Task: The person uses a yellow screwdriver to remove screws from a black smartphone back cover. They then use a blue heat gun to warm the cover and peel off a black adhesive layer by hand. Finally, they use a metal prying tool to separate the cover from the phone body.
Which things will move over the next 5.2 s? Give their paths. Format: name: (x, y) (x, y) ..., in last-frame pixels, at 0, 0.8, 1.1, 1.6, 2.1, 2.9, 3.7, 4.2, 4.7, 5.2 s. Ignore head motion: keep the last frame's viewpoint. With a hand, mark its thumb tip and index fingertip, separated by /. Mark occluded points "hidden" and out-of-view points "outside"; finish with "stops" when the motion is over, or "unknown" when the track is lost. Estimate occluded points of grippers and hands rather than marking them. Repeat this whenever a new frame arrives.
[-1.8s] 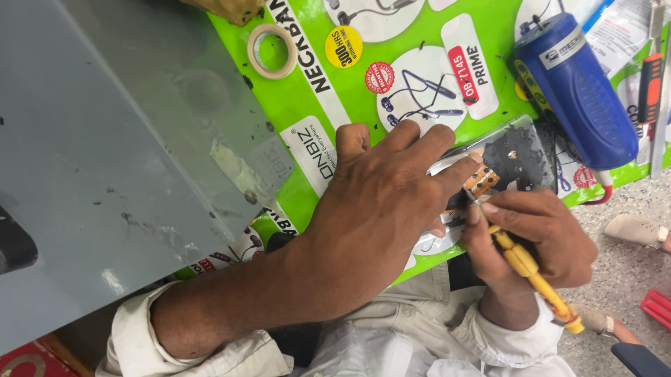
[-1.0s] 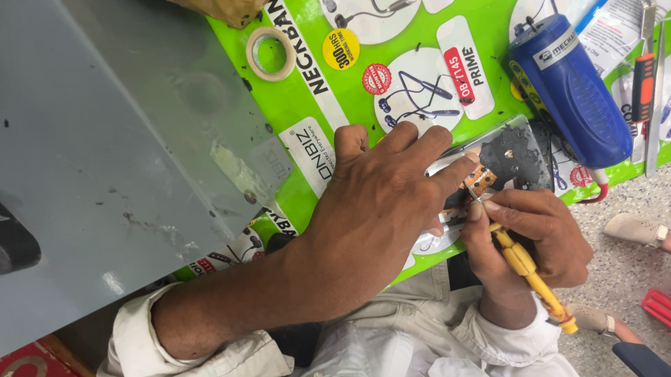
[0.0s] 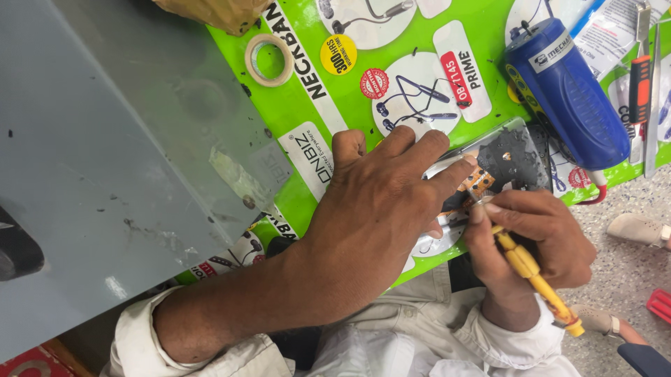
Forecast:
yellow screwdriver: (523, 263) (524, 263) (514, 263) (517, 260) (518, 263) (523, 262) (499, 256) (549, 290) (517, 268) (512, 262)
clear phone back cover with black patches: (472, 178) (472, 178) (473, 178) (472, 178) (472, 178) (472, 178) (469, 184) (468, 180) (440, 191) (441, 188)
left hand: (433, 226)/(465, 164) (434, 226)/(466, 165) (434, 229)/(468, 164) (433, 224)/(467, 162) (436, 226)/(467, 163) (434, 226)/(469, 162) (433, 230)/(463, 158) (434, 230)/(467, 154) (399, 225)/(454, 175) (404, 220)/(455, 172)
right hand: (475, 203)/(498, 209) (473, 200)/(495, 211) (467, 204)/(490, 212) (468, 200)/(490, 207) (471, 205)/(493, 211) (473, 205)/(493, 212) (459, 222)/(484, 205) (522, 273)/(510, 227) (484, 231)/(501, 218) (477, 218)/(487, 219)

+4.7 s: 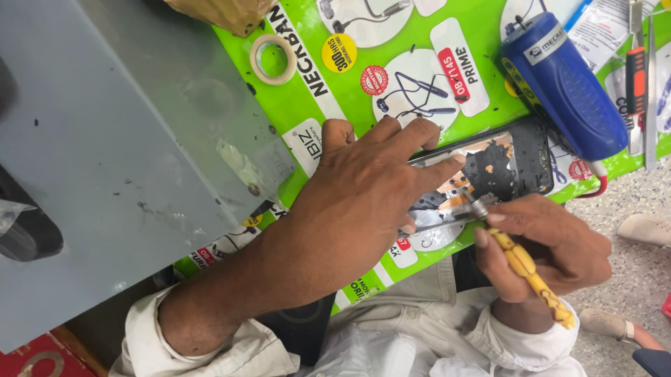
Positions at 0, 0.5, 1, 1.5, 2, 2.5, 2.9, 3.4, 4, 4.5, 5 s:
yellow screwdriver: (519, 260) (514, 253) (504, 258) (511, 262) (511, 263) (512, 269) (526, 266) (529, 272) (526, 272) (531, 269) (576, 260)
clear phone back cover with black patches: (440, 183) (441, 181) (440, 182) (440, 182) (445, 181) (467, 176) (468, 174) (469, 176) (469, 175) (470, 176) (479, 160)
left hand: (401, 218)/(454, 167) (405, 213)/(455, 164) (405, 212)/(453, 165) (405, 217)/(455, 166) (409, 215)/(456, 164) (409, 234)/(464, 154) (414, 237)/(467, 150) (415, 239)/(467, 152) (413, 236)/(468, 149) (412, 233)/(466, 151) (409, 179)/(496, 95)
right hand: (485, 224)/(502, 211) (478, 211)/(488, 212) (473, 212)/(483, 213) (472, 222)/(481, 218) (473, 220)/(480, 223) (478, 224)/(486, 223) (491, 215)/(494, 221) (499, 230)/(504, 231) (498, 231)/(507, 231) (499, 230)/(508, 231) (584, 269)/(573, 225)

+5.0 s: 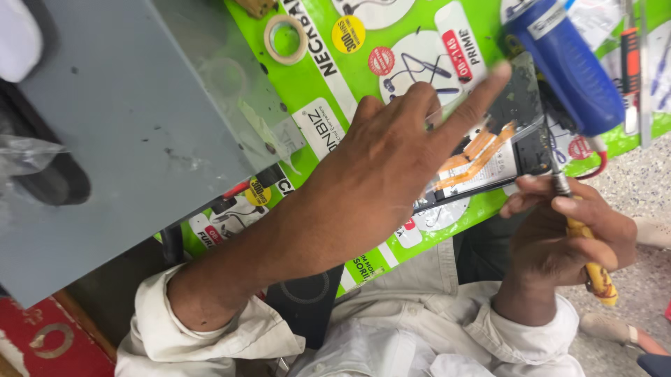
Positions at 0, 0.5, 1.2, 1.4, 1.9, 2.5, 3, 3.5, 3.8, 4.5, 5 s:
yellow screwdriver: (578, 228) hidden outside outside outside (654, 344) (626, 353) (623, 333) (609, 343) outside outside
clear phone back cover with black patches: (482, 131) (558, 125) (525, 180) (534, 166) (523, 183) (501, 171) (494, 225) (490, 220) (486, 215) (461, 200) (467, 204)
left hand: (414, 155)/(499, 64) (493, 175)/(533, 16) (573, 290)/(651, 73) (547, 225)/outside (508, 183)/(560, 82) (558, 224)/(527, 60) (518, 237)/(559, 103) (511, 230)/(557, 109) (513, 215)/(577, 103) (478, 196)/(530, 158) (453, 112)/(547, 110)
right hand: (585, 234)/(573, 198) (600, 166)/outside (527, 225)/(584, 211) (516, 186)/(572, 189) (542, 177)/(602, 190) (490, 223)/(545, 230) (487, 216)/(528, 228) (494, 198)/(526, 228) (476, 213)/(520, 232) (586, 218)/(577, 192) (576, 112)/(546, 127)

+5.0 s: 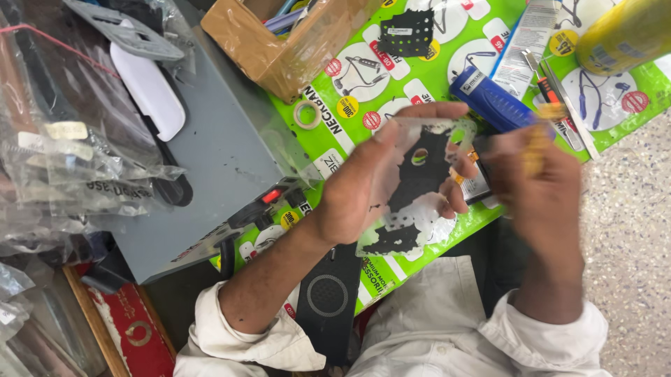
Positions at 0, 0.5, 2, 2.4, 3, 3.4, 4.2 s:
yellow screwdriver: (539, 141) (355, 108) stops
clear phone back cover with black patches: (414, 186) (427, 193) (415, 189) (375, 140) (375, 150) (421, 174) (440, 169)
blue handheld electric tool: (496, 105) (496, 105) (496, 105) (494, 108) (448, 222) (440, 229) (441, 242)
left hand: (384, 127)/(454, 126) (399, 131)/(476, 124) (386, 121)/(460, 107) (332, 93)/(377, 66) (344, 163)/(400, 83) (403, 212)/(454, 129) (414, 203)/(463, 145)
right hand: (507, 134)/(498, 150) (484, 153)/(501, 148) (489, 158)/(487, 149) (478, 137)/(511, 94) (455, 230)/(437, 204) (420, 230)/(421, 222) (413, 244)/(426, 225)

